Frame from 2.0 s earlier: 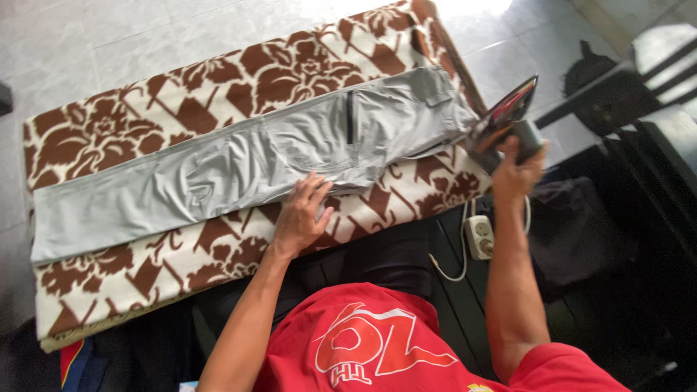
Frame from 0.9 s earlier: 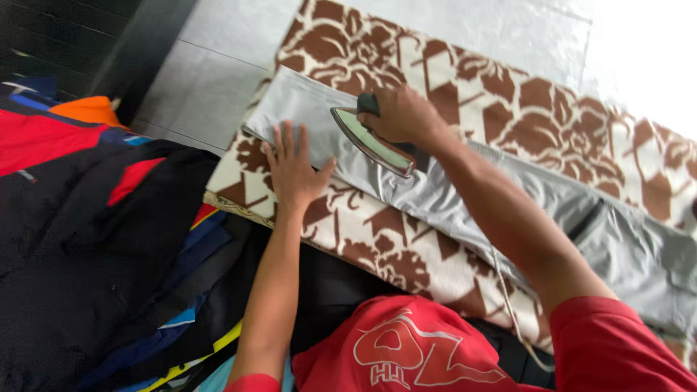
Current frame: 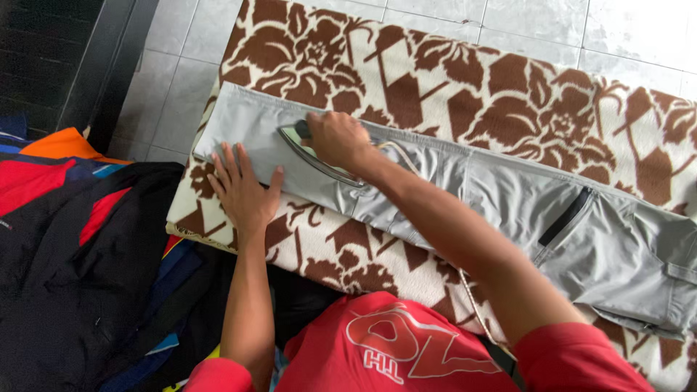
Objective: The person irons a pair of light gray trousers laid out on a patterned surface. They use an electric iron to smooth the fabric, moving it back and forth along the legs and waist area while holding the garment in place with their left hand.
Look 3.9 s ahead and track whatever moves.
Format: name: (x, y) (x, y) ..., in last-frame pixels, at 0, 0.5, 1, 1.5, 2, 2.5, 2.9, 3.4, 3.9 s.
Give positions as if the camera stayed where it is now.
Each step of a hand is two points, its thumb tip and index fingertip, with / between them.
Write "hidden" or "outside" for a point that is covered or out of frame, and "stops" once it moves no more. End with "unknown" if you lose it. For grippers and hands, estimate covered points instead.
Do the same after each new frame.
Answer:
electric clothes iron: (323, 151) (301, 132) (286, 132) (278, 148) (278, 168) (302, 171) (290, 165) (343, 184) (358, 160)
left hand: (280, 169)/(237, 144) (274, 169)/(229, 141) (281, 176)/(226, 149) (283, 184)/(226, 149) (227, 174)/(223, 152) (223, 169)/(218, 146) (229, 162)/(219, 147) (264, 165)/(207, 151) (266, 164)/(207, 150)
right hand: (299, 141)/(318, 129) (276, 116)/(296, 102) (260, 120)/(282, 105) (254, 140)/(276, 129) (256, 162)/(276, 147) (281, 164)/(292, 149) (267, 160)/(282, 145) (326, 174)/(337, 157) (337, 147)/(355, 134)

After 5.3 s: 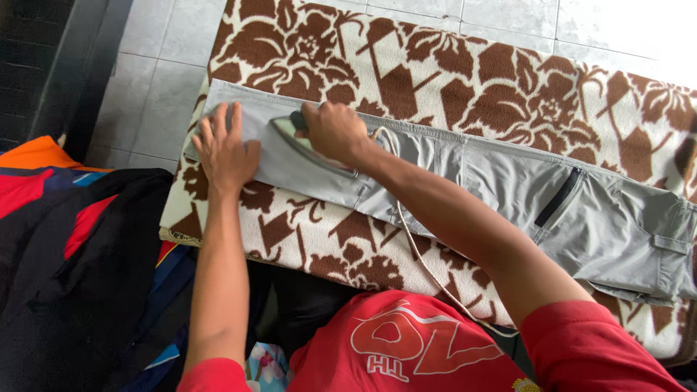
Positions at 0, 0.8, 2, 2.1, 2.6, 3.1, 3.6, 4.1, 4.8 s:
electric clothes iron: (317, 142) (358, 142) (278, 170) (281, 168) (335, 129) (330, 150) (355, 134) (306, 122) (303, 164)
left hand: (250, 146)/(233, 107) (241, 128)/(233, 92) (226, 122)/(237, 98) (228, 121)/(234, 100) (252, 121)/(232, 85) (255, 127)/(229, 88) (270, 140)/(234, 92) (241, 128)/(230, 96) (247, 125)/(236, 94)
right hand: (298, 130)/(310, 118) (340, 132)/(353, 117) (243, 167)/(264, 145) (252, 171)/(264, 149) (314, 117)/(330, 103) (318, 141)/(325, 124) (339, 124)/(349, 107) (279, 116)/(296, 96) (282, 165)/(296, 143)

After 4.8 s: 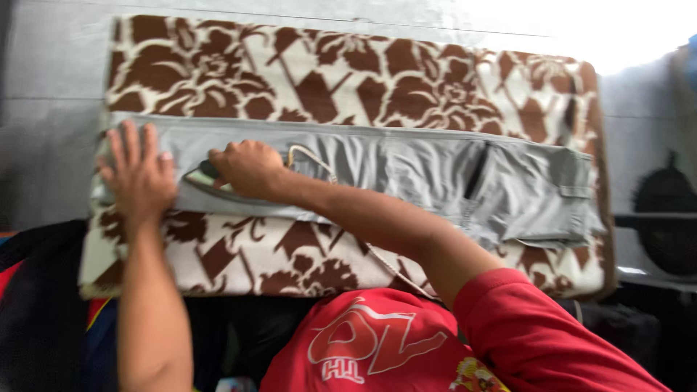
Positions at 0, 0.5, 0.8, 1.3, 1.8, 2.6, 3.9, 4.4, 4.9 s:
electric clothes iron: (236, 181) (321, 194) (286, 174) (342, 158) (329, 155) (324, 196) (423, 188) (410, 195) (405, 186)
left hand: (166, 153)/(146, 124) (170, 158)/(145, 128) (194, 155)/(172, 128) (225, 169)/(198, 136) (257, 165)/(250, 132) (255, 158)/(253, 134) (341, 168)/(337, 141) (340, 165)/(336, 133) (336, 161)/(334, 131)
right hand: (213, 186)/(223, 161) (303, 199)/(312, 182) (266, 172)/(274, 155) (326, 152)/(334, 140) (312, 150)/(320, 135) (304, 200)/(316, 188) (423, 168)/(431, 169) (399, 177)/(409, 162) (392, 173)/(402, 163)

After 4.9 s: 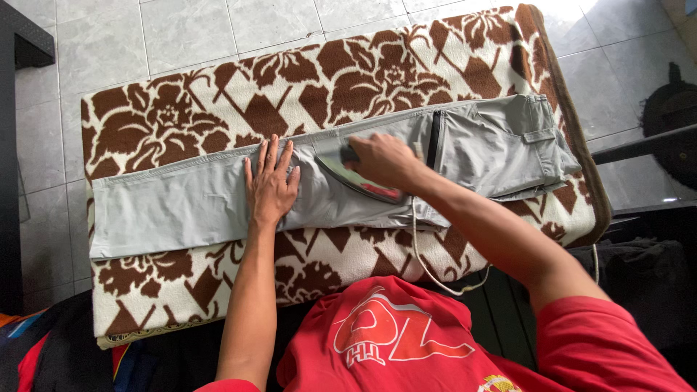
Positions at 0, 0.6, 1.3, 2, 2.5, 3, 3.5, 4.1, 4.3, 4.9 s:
electric clothes iron: (365, 172) (358, 159) (372, 178) (384, 198) (380, 199) (382, 169) (374, 163) (378, 173) (395, 175) (406, 165)
left hand: (297, 169)/(288, 143) (291, 165)/(280, 137) (286, 164)/(280, 136) (285, 163)/(279, 137) (282, 162)/(275, 134) (346, 191)/(324, 155) (348, 220)/(316, 141) (345, 224)/(313, 145) stops
right hand: (348, 164)/(356, 152) (344, 149)/(351, 140) (354, 174)/(365, 167) (371, 196)/(375, 188) (365, 203)/(371, 189) (364, 164)/(378, 152) (363, 156)/(374, 147) (367, 166)/(379, 158) (382, 166)/(395, 155) (393, 150)/(409, 140)

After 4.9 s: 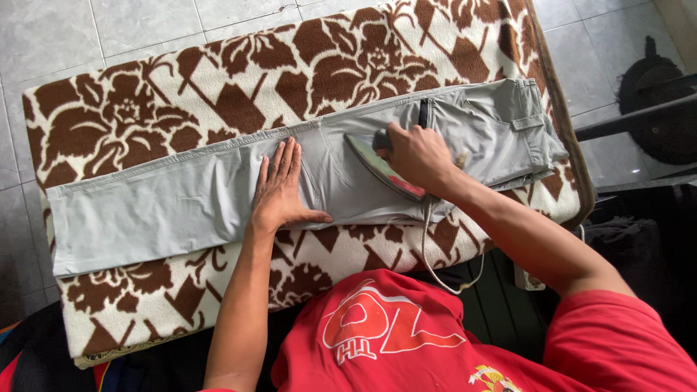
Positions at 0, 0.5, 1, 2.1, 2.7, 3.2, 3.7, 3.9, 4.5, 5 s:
electric clothes iron: (391, 163) (399, 144) (418, 137) (474, 131) (478, 124) (474, 128) (469, 141) (460, 137) (465, 140) (485, 147)
left hand: (330, 226)/(292, 145) (328, 224)/(292, 143) (329, 225)/(291, 144) (392, 164)/(362, 114) stops
right hand: (378, 149)/(393, 137) (388, 127)/(404, 120) (410, 118)/(423, 112) (474, 116)/(490, 113) (472, 107)/(489, 103) (471, 109)/(486, 105) (474, 114)/(485, 113) (462, 107)/(475, 104) (469, 107)/(481, 106) (483, 124)/(502, 115)

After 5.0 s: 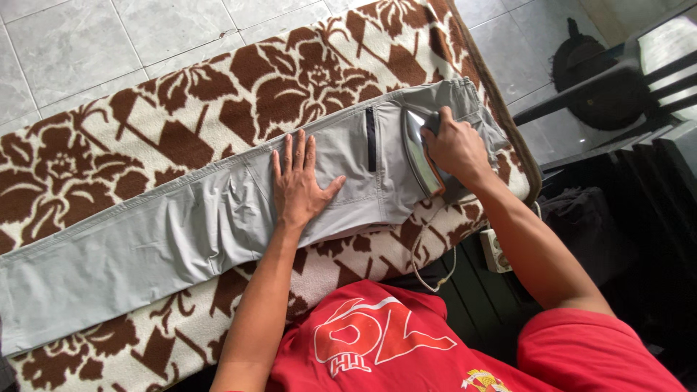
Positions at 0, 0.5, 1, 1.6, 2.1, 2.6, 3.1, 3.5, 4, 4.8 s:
electric clothes iron: (432, 151) (453, 164) (468, 170) (487, 175) (470, 144) (522, 177) (440, 127) (452, 132) (453, 124) (462, 150)
right hand: (427, 130)/(443, 119) (444, 142)/(463, 131) (463, 150)/(483, 141) (483, 154)/(501, 146) (465, 120)/(481, 104) (525, 153)/(541, 145) (434, 100)/(450, 82) (448, 109)/(465, 95) (454, 105)/(468, 92) (454, 132)/(472, 124)

